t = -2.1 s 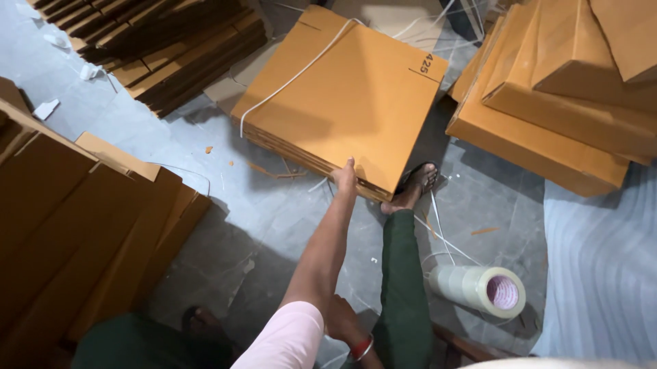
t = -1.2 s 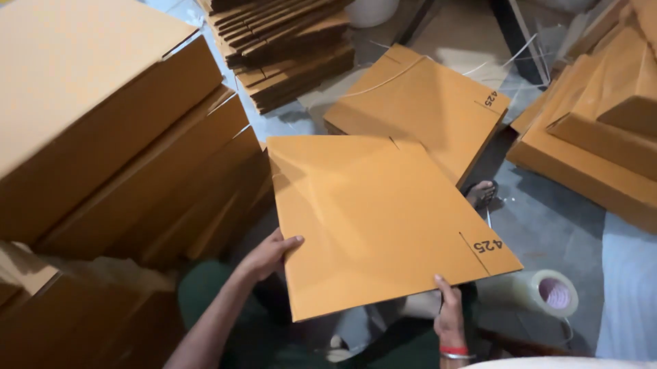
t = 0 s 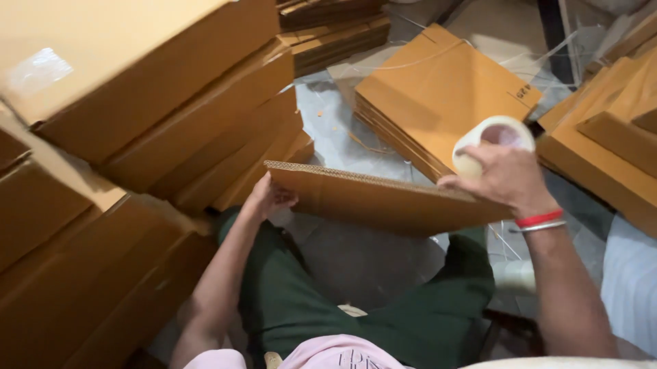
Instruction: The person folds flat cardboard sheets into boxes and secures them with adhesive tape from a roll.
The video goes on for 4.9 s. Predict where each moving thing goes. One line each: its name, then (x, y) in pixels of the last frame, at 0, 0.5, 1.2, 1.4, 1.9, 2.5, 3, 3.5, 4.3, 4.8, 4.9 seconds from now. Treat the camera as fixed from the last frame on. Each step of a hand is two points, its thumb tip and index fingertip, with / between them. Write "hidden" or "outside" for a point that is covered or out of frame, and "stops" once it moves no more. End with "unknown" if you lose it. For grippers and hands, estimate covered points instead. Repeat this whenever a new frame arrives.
brown cardboard box marked 425: (385, 202) (385, 199) (400, 190) (403, 191) (406, 179) (412, 198) (399, 195) (378, 195) (371, 185) (404, 201) (400, 199)
roll of clear adhesive tape: (493, 149) (441, 170) (469, 158) (479, 157) (519, 156) (499, 158) (496, 160) (482, 163) (484, 173) (498, 167) (491, 165)
left hand: (273, 166)/(292, 182) (371, 205)/(365, 172) (347, 169)/(346, 165) (342, 170)/(341, 167) (289, 168)/(291, 162) (304, 188)/(314, 176) (361, 192)/(347, 188) (488, 232)/(471, 230) (414, 223)/(401, 203) (386, 224)/(360, 208) (386, 215)/(360, 200)
right hand: (446, 176)/(466, 152) (432, 189)/(433, 177) (458, 188)/(447, 170) (472, 184)/(455, 171) (498, 186)/(495, 176) (474, 185)/(478, 173) (468, 187)/(472, 178) (451, 186)/(461, 183) (452, 201)/(455, 185) (470, 199)/(469, 183) (464, 196)/(467, 179)

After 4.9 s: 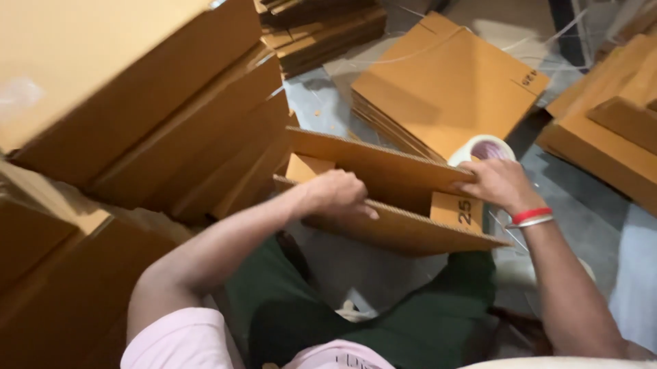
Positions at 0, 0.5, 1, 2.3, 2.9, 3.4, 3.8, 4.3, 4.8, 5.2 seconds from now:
brown cardboard box marked 425: (390, 197) (385, 197) (372, 196) (373, 192) (386, 192) (384, 187) (380, 187) (377, 184) (377, 186) (371, 182)
roll of clear adhesive tape: (483, 156) (474, 154) (468, 154) (484, 184) (319, 70) (305, 83) (424, 111) (481, 174) (488, 163) (461, 194)
left hand: (375, 215)/(350, 200) (374, 207)/(391, 187) (373, 233)/(398, 192) (392, 223)/(403, 153) (389, 221)/(397, 170) (393, 212)/(395, 167) (398, 214)/(401, 166) (393, 216)/(397, 166) (396, 212)/(396, 161) (397, 212)/(403, 163)
right hand: (456, 190)/(459, 172) (449, 184)/(454, 176) (449, 188)/(448, 173) (436, 220)/(451, 190) (334, 110)/(330, 89) (323, 99)/(317, 83) (451, 108)/(442, 98) (517, 159)/(503, 156) (524, 148)/(509, 145) (486, 190)/(476, 183)

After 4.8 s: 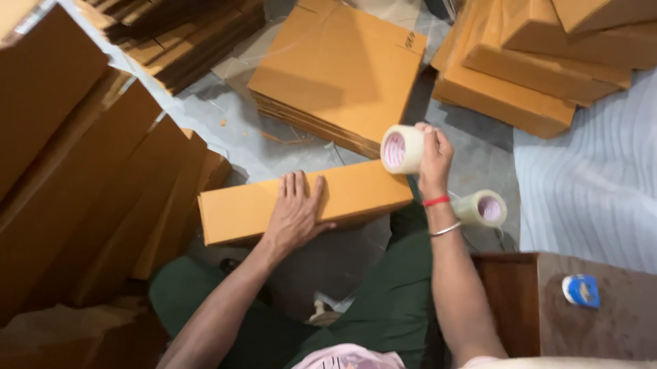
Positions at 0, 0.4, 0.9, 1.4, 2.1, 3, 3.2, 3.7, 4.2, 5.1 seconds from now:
brown cardboard box marked 425: (306, 203) (299, 200) (292, 201) (292, 201) (292, 201) (299, 200) (301, 199) (299, 200) (304, 197) (297, 187)
roll of clear adhesive tape: (404, 150) (387, 189) (377, 179) (361, 155) (378, 224) (374, 222) (375, 224) (376, 226) (369, 229) (357, 229)
left hand: (332, 222)/(317, 172) (333, 222)/(325, 172) (355, 135)/(361, 136) (359, 131)/(356, 133) (353, 147)/(340, 145) (355, 160)/(341, 154) (349, 155)/(341, 140) (371, 158)/(362, 170) (373, 160)/(368, 167) (387, 219)/(391, 206)
right hand: (430, 129)/(418, 128) (407, 180)/(397, 174) (394, 170)/(386, 156) (359, 168)/(395, 117) (374, 222)/(383, 197) (385, 208)/(387, 191) (386, 209)/(387, 191) (380, 210)/(388, 190) (374, 224)/(392, 210) (369, 219)/(377, 202)

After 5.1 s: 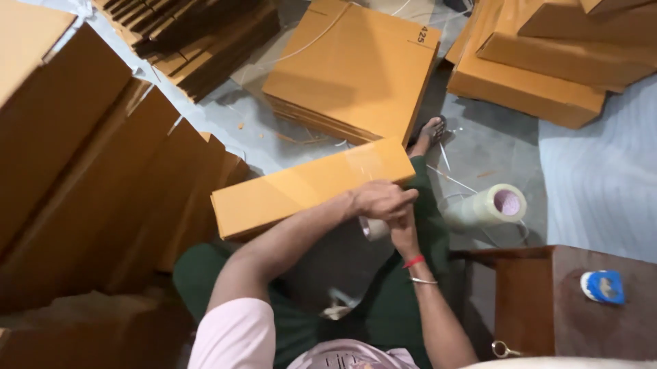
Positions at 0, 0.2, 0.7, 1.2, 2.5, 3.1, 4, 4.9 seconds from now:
brown cardboard box marked 425: (313, 190) (313, 190) (313, 190) (313, 190) (315, 178) (318, 185) (338, 186) (313, 170)
roll of clear adhesive tape: (375, 225) (379, 223) (373, 249) (388, 226) (366, 214) (385, 200) (357, 223) (317, 242)
left hand: (404, 213)/(407, 200) (394, 215)/(394, 207) (390, 203)/(385, 202) (390, 167)/(399, 147) (377, 134)/(371, 138) (382, 199)/(388, 164) (333, 230)/(323, 205) (264, 163)/(252, 162)
right hand: (386, 215)/(394, 198) (386, 213)/(388, 202) (375, 231)/(377, 230) (401, 224)/(404, 209) (375, 211)/(380, 205) (388, 201)/(394, 188) (344, 210)/(342, 182) (313, 240)/(312, 216)

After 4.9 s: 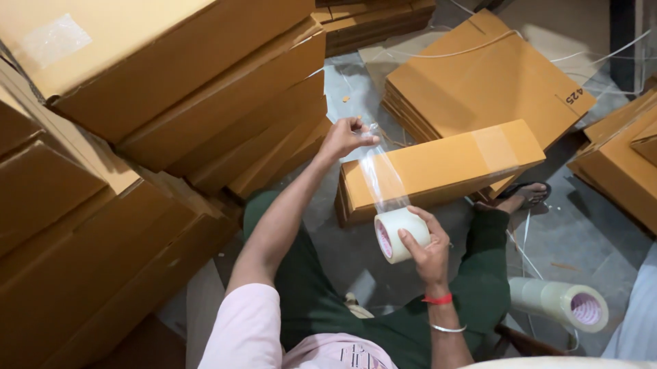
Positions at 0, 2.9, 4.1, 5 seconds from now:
roll of clear adhesive tape: (402, 235) hidden (411, 245) (394, 226)
left hand: (376, 141)/(363, 134) (434, 202)/(435, 191) (411, 206)/(432, 193) (395, 154)/(394, 171)

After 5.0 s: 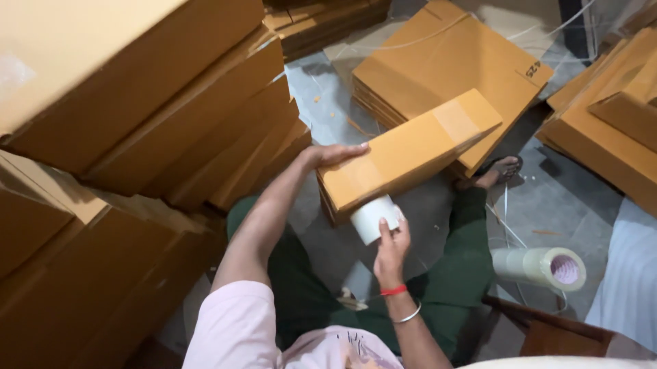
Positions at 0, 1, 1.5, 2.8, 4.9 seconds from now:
brown cardboard box marked 425: (409, 152) (354, 39) outside outside outside
roll of clear adhesive tape: (376, 219) (365, 263) (361, 253) (370, 255) hidden
left hand: (366, 149)/(369, 166) (294, 135)/(256, 64) (134, 34)/outside unknown
right hand: (380, 222)/(388, 211) (359, 259)/(360, 245) (357, 252)/(358, 235) (365, 266)/(365, 249) unknown

